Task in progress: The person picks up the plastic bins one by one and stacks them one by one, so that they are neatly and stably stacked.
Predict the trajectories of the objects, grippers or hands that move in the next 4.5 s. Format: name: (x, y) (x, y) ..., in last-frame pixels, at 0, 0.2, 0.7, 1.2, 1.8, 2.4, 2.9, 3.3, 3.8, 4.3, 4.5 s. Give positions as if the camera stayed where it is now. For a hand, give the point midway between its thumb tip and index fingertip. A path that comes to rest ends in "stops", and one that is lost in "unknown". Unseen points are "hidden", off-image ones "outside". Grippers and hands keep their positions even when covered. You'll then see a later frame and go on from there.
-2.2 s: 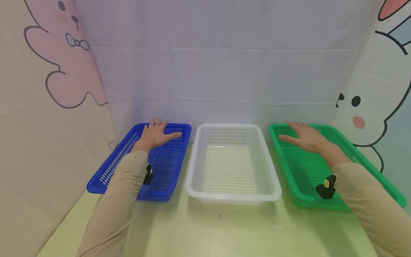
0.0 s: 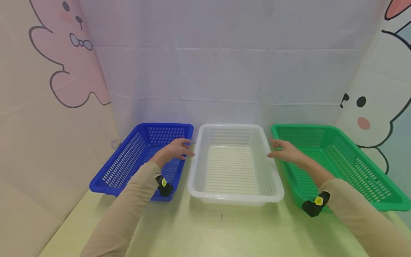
white plastic basket: (232, 164) (232, 164) (232, 164) (233, 163) (233, 162) (230, 156) (226, 149) (221, 141) (210, 134) (197, 131) (191, 131)
left hand: (191, 148) (192, 150) (193, 157) (195, 158) (195, 155) (191, 150) (185, 142) (178, 134) (165, 126) (154, 124) (149, 123)
right hand: (268, 148) (266, 153) (267, 158) (267, 158) (269, 156) (269, 150) (267, 143) (264, 136) (255, 130) (239, 129) (234, 129)

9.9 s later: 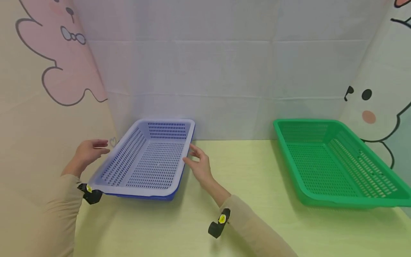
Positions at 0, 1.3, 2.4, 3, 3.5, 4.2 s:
white plastic basket: (151, 159) (151, 159) (159, 160) (165, 160) (170, 159) (176, 160)
blue plastic basket: (142, 198) (142, 198) (151, 199) (158, 199) (163, 198) (170, 198)
left hand: (107, 147) (110, 158) (117, 160) (124, 159) (130, 159) (137, 158)
right hand: (186, 152) (181, 161) (192, 162) (198, 161) (204, 161) (212, 161)

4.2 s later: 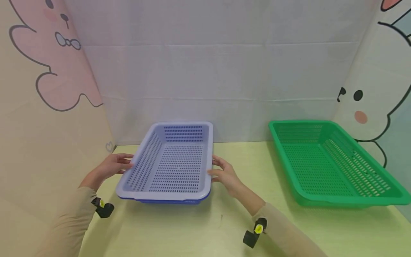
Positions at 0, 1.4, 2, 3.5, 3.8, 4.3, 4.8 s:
white plastic basket: (173, 163) (186, 163) (190, 163) (194, 162) stops
blue plastic basket: (167, 202) (182, 201) (188, 201) stops
left hand: (133, 162) (147, 161) (151, 161) (156, 161) (154, 159) (179, 145) (221, 139)
right hand: (208, 164) (223, 164) (228, 163) (232, 164) (232, 164) (236, 165) (269, 145)

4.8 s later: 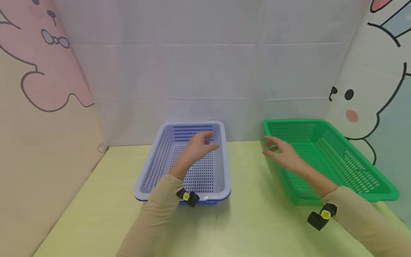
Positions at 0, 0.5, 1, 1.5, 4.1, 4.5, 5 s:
green plastic basket: (318, 161) (318, 161) (318, 161) (318, 161) (313, 161) (308, 157) (299, 154)
left hand: (215, 139) (243, 139) (262, 147) (277, 156) (279, 170) (272, 166) (261, 161)
right hand: (263, 144) (298, 130) (329, 129) (348, 136) (353, 155) (346, 152) (337, 148)

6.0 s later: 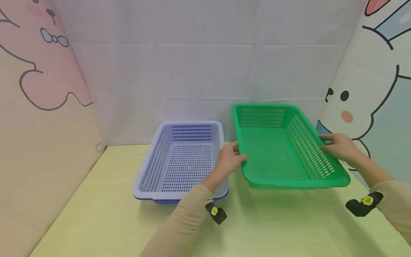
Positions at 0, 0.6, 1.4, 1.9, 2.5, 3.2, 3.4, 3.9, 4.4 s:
green plastic basket: (283, 147) (274, 142) (264, 138) (247, 136) (222, 136) (203, 138) (198, 138) (190, 140) (184, 145)
left hand: (242, 150) (232, 145) (216, 139) (200, 135) (175, 135) (156, 137) (151, 137) (142, 137) (137, 143)
right hand: (319, 141) (312, 136) (304, 130) (289, 126) (266, 128) (247, 128) (242, 128) (233, 129) (225, 137)

